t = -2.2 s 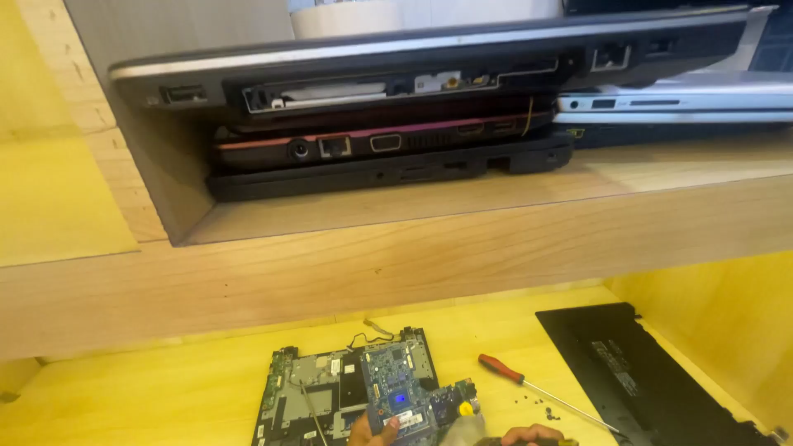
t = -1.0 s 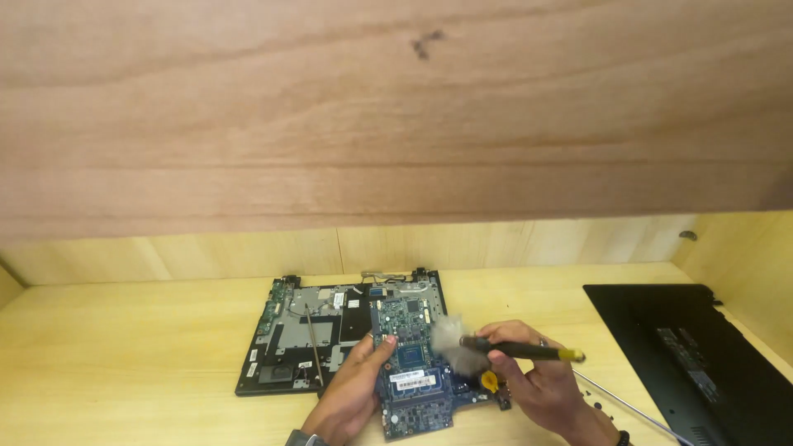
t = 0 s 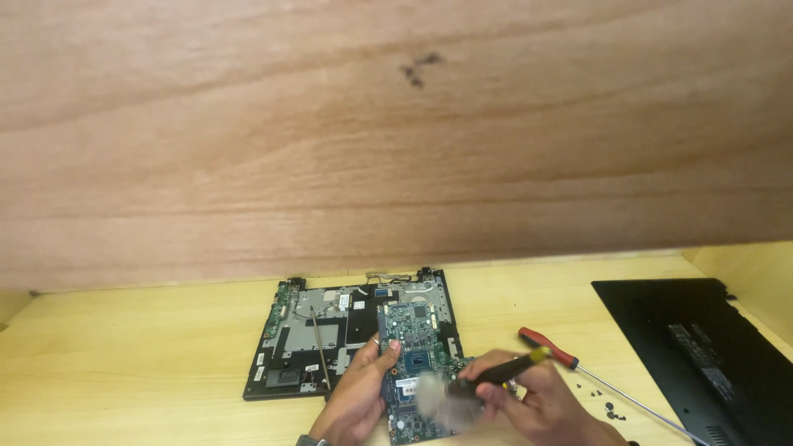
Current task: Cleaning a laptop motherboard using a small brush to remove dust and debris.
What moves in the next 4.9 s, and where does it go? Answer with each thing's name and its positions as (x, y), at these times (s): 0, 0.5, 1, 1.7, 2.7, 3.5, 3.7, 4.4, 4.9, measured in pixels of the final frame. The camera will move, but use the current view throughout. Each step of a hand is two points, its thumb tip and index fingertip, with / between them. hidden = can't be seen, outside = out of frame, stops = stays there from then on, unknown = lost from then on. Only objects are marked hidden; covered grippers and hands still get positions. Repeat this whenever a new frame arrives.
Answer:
blue laptop motherboard: (419, 370) (422, 363) (425, 372) (426, 368) (430, 371) (429, 379) (433, 384) (432, 373) (429, 378)
black brush with yellow tip: (477, 384) (475, 385) (480, 397) (469, 394) (417, 430) (480, 392) (487, 358) (480, 378) (469, 395)
left hand: (395, 345)/(385, 329) (397, 341)/(387, 329) (393, 338)/(398, 333) (403, 346)/(412, 334) (409, 352)/(392, 334) (418, 360)/(413, 342) (415, 357)/(400, 341) (411, 353)/(389, 342) (408, 354)/(389, 341)
right hand: (479, 386)/(469, 382) (479, 390)/(464, 380) (480, 390)/(467, 393) (474, 405)/(459, 393) outside/(433, 435) (483, 389)/(466, 387) (483, 378)/(470, 364) (481, 392)/(471, 380) (467, 409)/(457, 398)

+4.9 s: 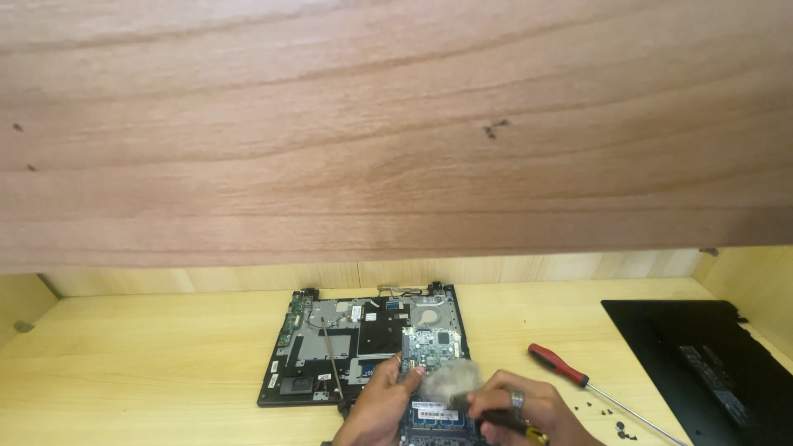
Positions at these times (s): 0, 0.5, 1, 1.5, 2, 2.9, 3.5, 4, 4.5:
black brush with yellow tip: (483, 410) (474, 423) (477, 431) (480, 417) (466, 401) (471, 426) (480, 420) (551, 362) (530, 360)
right hand: (481, 424)/(471, 413) (470, 437)/(461, 425) outside/(460, 438) (478, 423)/(468, 418) (469, 428)/(460, 413) (490, 423)/(488, 422) (474, 422)/(471, 413) (540, 352)/(542, 360) (524, 369)/(519, 371)

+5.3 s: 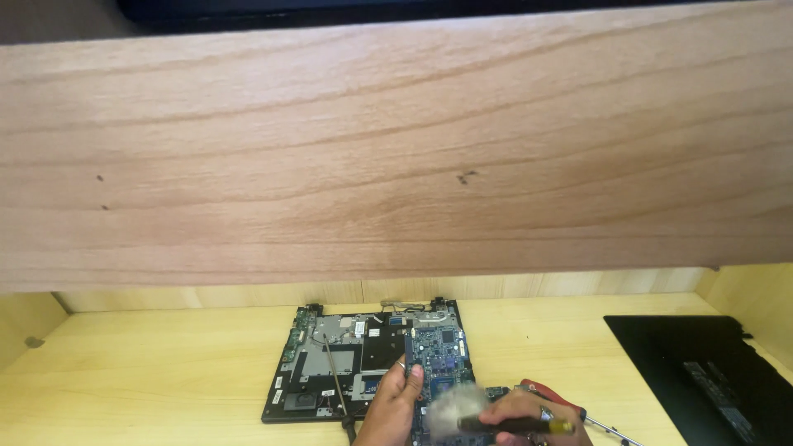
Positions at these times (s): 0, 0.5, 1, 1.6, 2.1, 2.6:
black brush with yellow tip: (492, 424) (481, 422) (479, 440) (479, 445) outside (499, 422)
left hand: (417, 364)/(417, 350) (407, 355)/(404, 348) (408, 356)/(407, 345) (403, 355)/(403, 344) (398, 353)/(392, 349) (400, 352)/(395, 346)
right hand: (494, 436)/(485, 414) (480, 444)/(478, 428) outside/(472, 436) outside/(471, 442) outside/(475, 441) (505, 423)/(495, 417)

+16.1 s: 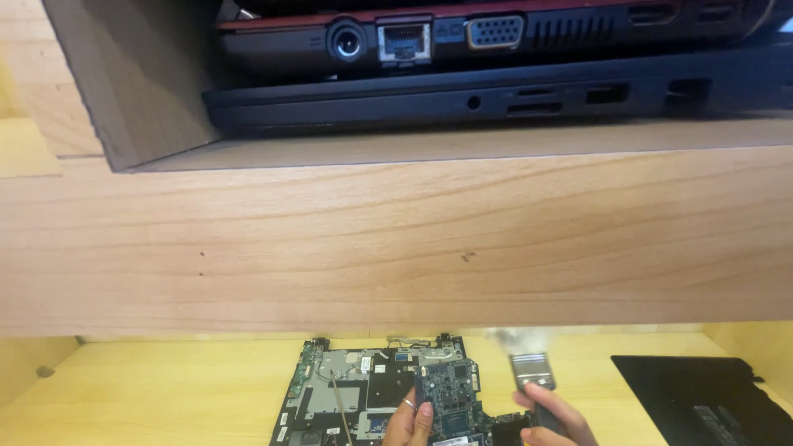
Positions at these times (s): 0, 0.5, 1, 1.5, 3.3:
black brush with yellow tip: (537, 389) (493, 365) (493, 370) (481, 365) (487, 388)
left hand: (427, 399)/(422, 377) (442, 407)/(458, 386) (447, 409)/(461, 388) (448, 407)/(463, 381) unknown
right hand: outside/(517, 407) (470, 399)/(468, 378) (471, 395)/(466, 378) (471, 390)/(452, 379) (471, 402)/(473, 384)

